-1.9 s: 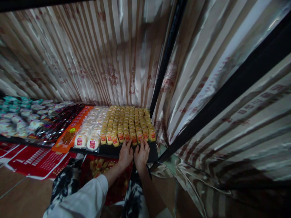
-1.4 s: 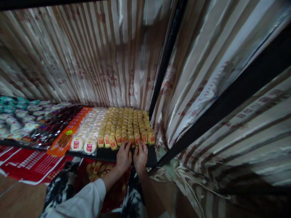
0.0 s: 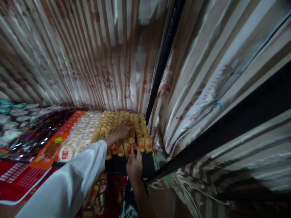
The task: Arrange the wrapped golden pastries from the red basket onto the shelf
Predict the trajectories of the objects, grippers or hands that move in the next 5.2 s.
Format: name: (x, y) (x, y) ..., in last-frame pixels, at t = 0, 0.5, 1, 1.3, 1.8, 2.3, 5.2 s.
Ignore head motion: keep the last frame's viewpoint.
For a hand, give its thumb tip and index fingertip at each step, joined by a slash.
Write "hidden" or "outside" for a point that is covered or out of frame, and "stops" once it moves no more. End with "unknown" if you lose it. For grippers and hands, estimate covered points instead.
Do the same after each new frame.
left hand: (129, 132)/(135, 128) (131, 125)/(134, 127) (132, 126)/(133, 126) (131, 125)/(133, 124) (130, 124)/(132, 123) unknown
right hand: (132, 156)/(132, 145) (134, 159)/(132, 145) (133, 158)/(132, 144) (134, 157)/(132, 144) (134, 158)/(132, 144) (134, 158)/(132, 145) (140, 157)/(138, 143)

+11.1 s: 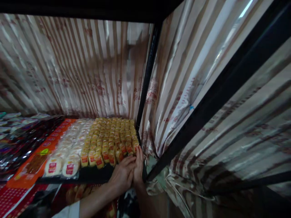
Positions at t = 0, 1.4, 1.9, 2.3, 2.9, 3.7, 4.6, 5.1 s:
left hand: (132, 171)/(139, 168) (131, 155)/(132, 149) (124, 171)/(127, 163) (113, 171)/(116, 162) (111, 169)/(113, 159) (110, 163)/(113, 153) (116, 149)/(118, 144) (117, 159)/(121, 155)

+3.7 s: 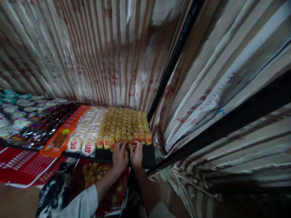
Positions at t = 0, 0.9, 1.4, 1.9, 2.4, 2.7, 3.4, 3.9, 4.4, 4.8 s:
left hand: (124, 149)/(127, 140) (130, 138)/(131, 134) (131, 146)/(134, 143) (130, 148)/(135, 143) (121, 154)/(125, 144) (122, 155)/(126, 144) (101, 154)/(103, 143) (102, 151)/(105, 141) (103, 151)/(106, 141) (106, 152)/(107, 142)
right hand: (132, 144)/(133, 143) (133, 146)/(132, 143) (137, 146)/(135, 139) (135, 147)/(132, 141) (134, 146)/(131, 142) (134, 147)/(131, 142) (113, 160)/(106, 153) (106, 154)/(105, 144) (108, 155)/(103, 145) (115, 156)/(109, 146)

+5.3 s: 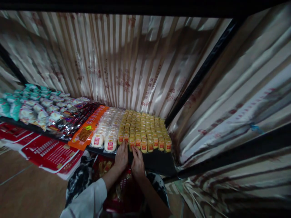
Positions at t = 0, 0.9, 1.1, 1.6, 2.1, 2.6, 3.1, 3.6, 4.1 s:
left hand: (126, 151)/(127, 142) (130, 153)/(132, 145) (131, 153)/(133, 146) (131, 154)/(133, 144) (134, 156)/(137, 148) (141, 157)/(144, 149) (143, 158)/(146, 149) (141, 155)/(143, 147) (139, 156)/(143, 146)
right hand: (135, 158)/(131, 146) (134, 153)/(132, 143) (136, 155)/(133, 145) (137, 155)/(136, 144) (137, 153)/(136, 142) (145, 157)/(143, 147) (144, 156)/(144, 145) (145, 156)/(142, 146) (151, 156)/(149, 144)

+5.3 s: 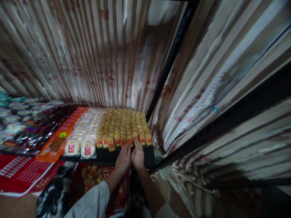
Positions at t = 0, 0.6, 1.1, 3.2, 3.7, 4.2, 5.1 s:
wrapped golden pastry with red label: hidden hidden hidden hidden (99, 175) (109, 178) (132, 161)
left hand: (129, 154)/(132, 145) (128, 156)/(132, 145) (128, 155)/(132, 145) (83, 173)/(85, 172) (95, 176)/(97, 172) (105, 178)/(105, 175) (129, 168)/(126, 163)
right hand: (136, 148)/(134, 138) (140, 147)/(139, 137) (146, 149)/(146, 138) unknown

